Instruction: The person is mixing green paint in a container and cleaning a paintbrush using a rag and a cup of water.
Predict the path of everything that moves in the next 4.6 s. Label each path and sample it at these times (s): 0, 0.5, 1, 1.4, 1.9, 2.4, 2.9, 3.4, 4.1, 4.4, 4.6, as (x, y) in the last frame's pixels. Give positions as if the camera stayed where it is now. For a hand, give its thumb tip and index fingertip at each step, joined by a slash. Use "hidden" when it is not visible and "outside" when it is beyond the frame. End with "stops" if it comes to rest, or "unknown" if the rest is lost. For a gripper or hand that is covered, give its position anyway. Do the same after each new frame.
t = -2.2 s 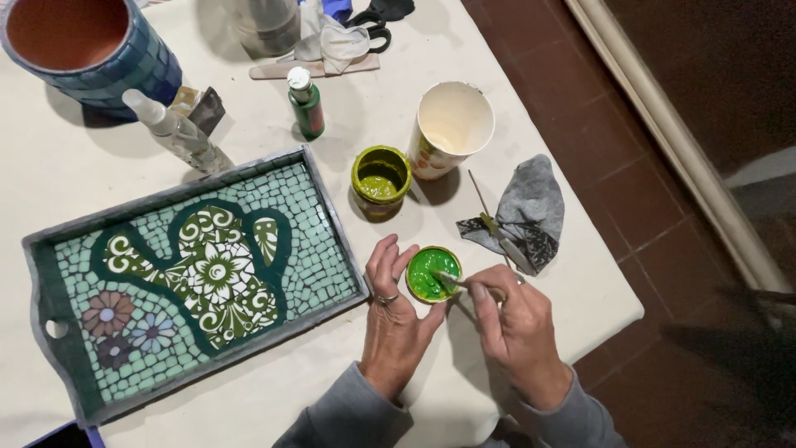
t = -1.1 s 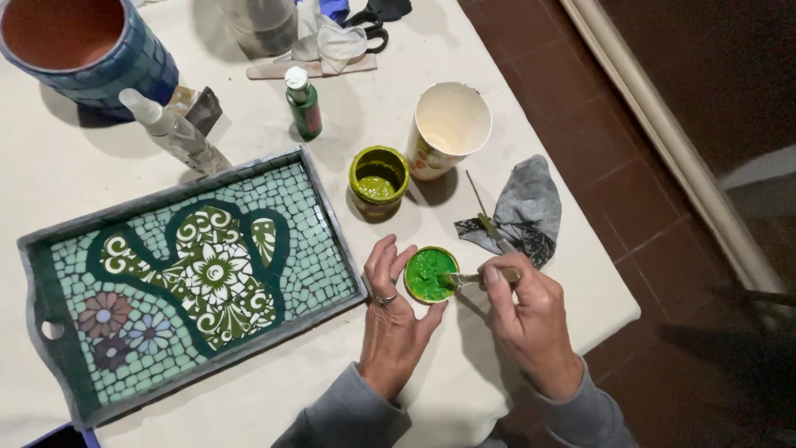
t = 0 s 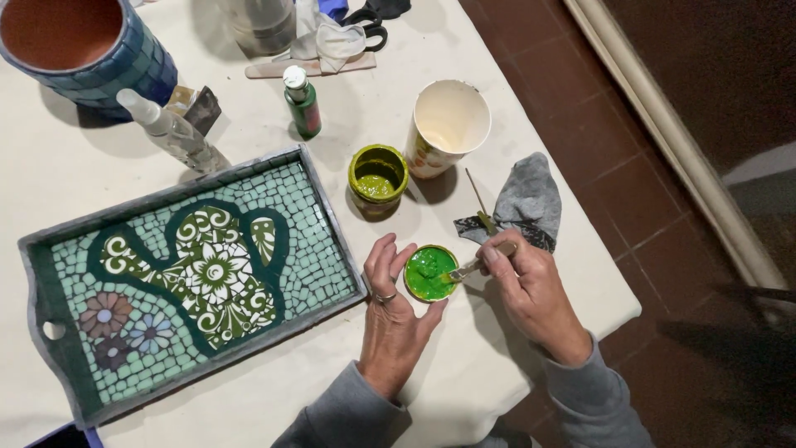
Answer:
flat paintbrush with wooden handle: (476, 264) (476, 266) (462, 269) (467, 268) (466, 260) (468, 260) (464, 263) (475, 270) (465, 274) (461, 276) (458, 279)
right hand: (489, 253)/(479, 262) (490, 260)/(479, 261) (471, 263)/(462, 266) (484, 261)/(472, 265) (479, 253)/(469, 255) (482, 255)/(472, 256) (480, 257)/(470, 258) (484, 261)/(476, 265) (474, 268)/(464, 274) (469, 273)/(462, 281) (464, 273)/(456, 280)

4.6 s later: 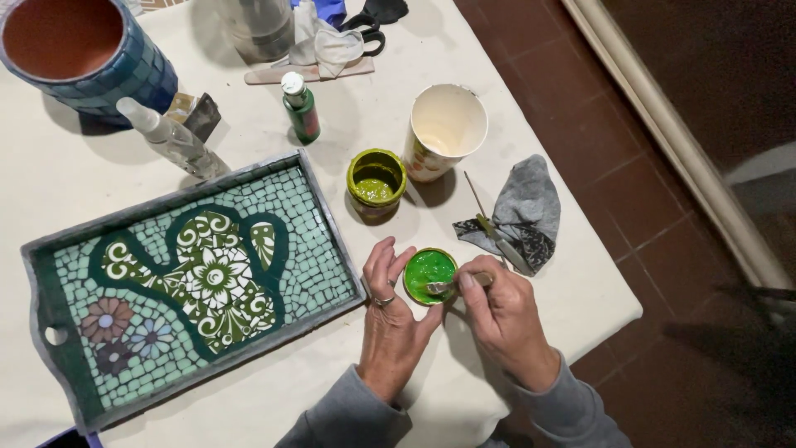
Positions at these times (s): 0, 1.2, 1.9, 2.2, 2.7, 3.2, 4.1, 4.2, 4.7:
flat paintbrush with wooden handle: (456, 285) (466, 277) stops
right hand: (462, 279)/(455, 285) (476, 272)/(466, 273) (477, 266)/(466, 270) (480, 264)/(469, 264) (477, 268)/(465, 270) (488, 265)/(475, 267) (478, 264)/(468, 262) (472, 263)/(465, 265) (474, 269)/(465, 269)

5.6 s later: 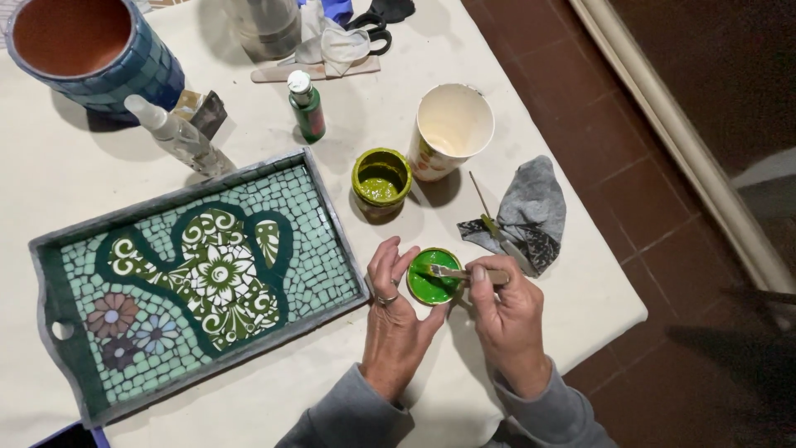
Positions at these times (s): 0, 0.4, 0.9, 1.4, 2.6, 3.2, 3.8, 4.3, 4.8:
flat paintbrush with wooden handle: (461, 274) (459, 273) (466, 282) (475, 280) (463, 292) (471, 285) (465, 280) (452, 285) (459, 283)
right hand: (474, 273)/(466, 272) (468, 270)/(461, 271) (476, 277)/(469, 282) (484, 280)/(477, 281) (465, 290)/(460, 297) (483, 285)/(474, 285) (475, 281)/(466, 280) (456, 282)/(449, 284) (470, 283)/(463, 282)

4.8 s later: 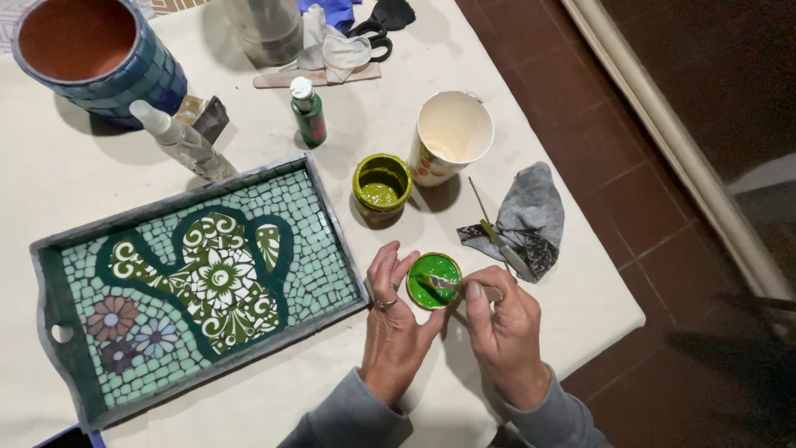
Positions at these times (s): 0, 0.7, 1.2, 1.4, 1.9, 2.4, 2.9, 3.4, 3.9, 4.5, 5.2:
flat paintbrush with wooden handle: (459, 287) (464, 282) (451, 289) (459, 284) (457, 282) (472, 288) (469, 287) (466, 279) (468, 285) (467, 283) (473, 279)
right hand: (470, 287)/(463, 286) (477, 281)/(469, 281) (458, 288)/(448, 291) (470, 287)/(462, 285) (461, 283)/(457, 287) (481, 280)/(474, 289) (477, 281)/(470, 284) (472, 278)/(465, 280) (476, 285)/(468, 285) (477, 281)/(469, 280) (489, 278)/(479, 274)

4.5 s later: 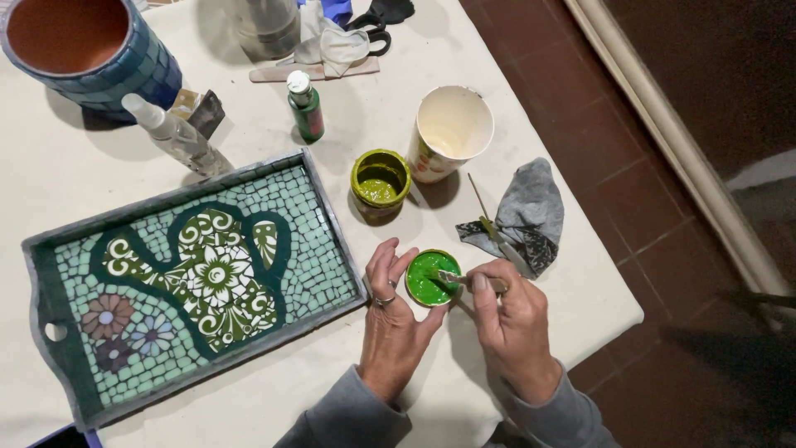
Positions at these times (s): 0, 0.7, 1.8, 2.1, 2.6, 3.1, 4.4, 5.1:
flat paintbrush with wooden handle: (466, 280) (473, 277) (487, 279) (504, 287) (461, 304) (487, 324) (427, 200) (399, 192)
right hand: (476, 279)/(468, 278) (489, 275)/(478, 272) (514, 277)/(503, 273) (529, 284)/(519, 282) (480, 345)/(472, 324) (511, 365)/(500, 347) (451, 212)/(441, 194) (509, 272)/(516, 258)

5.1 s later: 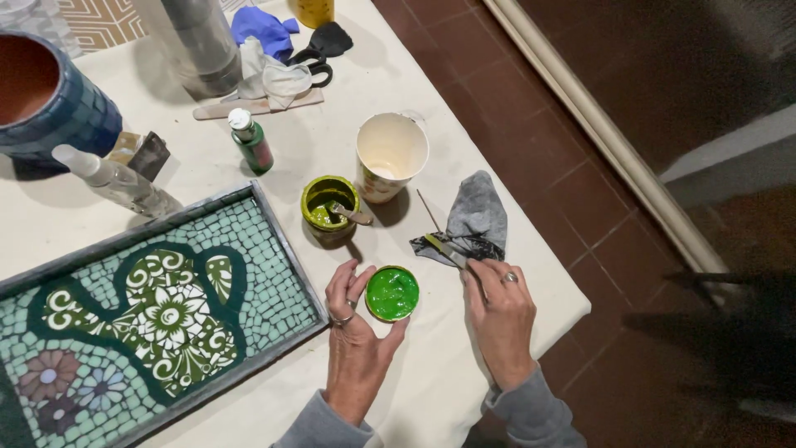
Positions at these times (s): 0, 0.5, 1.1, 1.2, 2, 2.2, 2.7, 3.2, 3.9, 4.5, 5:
long thin paintbrush: (450, 246) (440, 246) (478, 279) (525, 283) (493, 291) (453, 247) (543, 238) (511, 237) (558, 245) (476, 329) (442, 342)
left hand: (404, 318)/(348, 268) (408, 316)/(351, 267) (396, 316)/(341, 269) (398, 318)/(342, 271) (389, 322)/(342, 265) (375, 308)/(319, 252) (395, 316)/(346, 266) (408, 319)/(363, 269) (414, 313)/(361, 265) stops
right hand: (465, 276)/(470, 262) (467, 292)/(464, 264) (517, 294)/(497, 281) (547, 296)/(522, 292) (479, 284)/(480, 274) (449, 260)/(454, 239) (523, 239)/(519, 231) (470, 243)/(503, 210) (540, 273)/(526, 262) (451, 311)/(451, 307) (429, 328)/(425, 321)

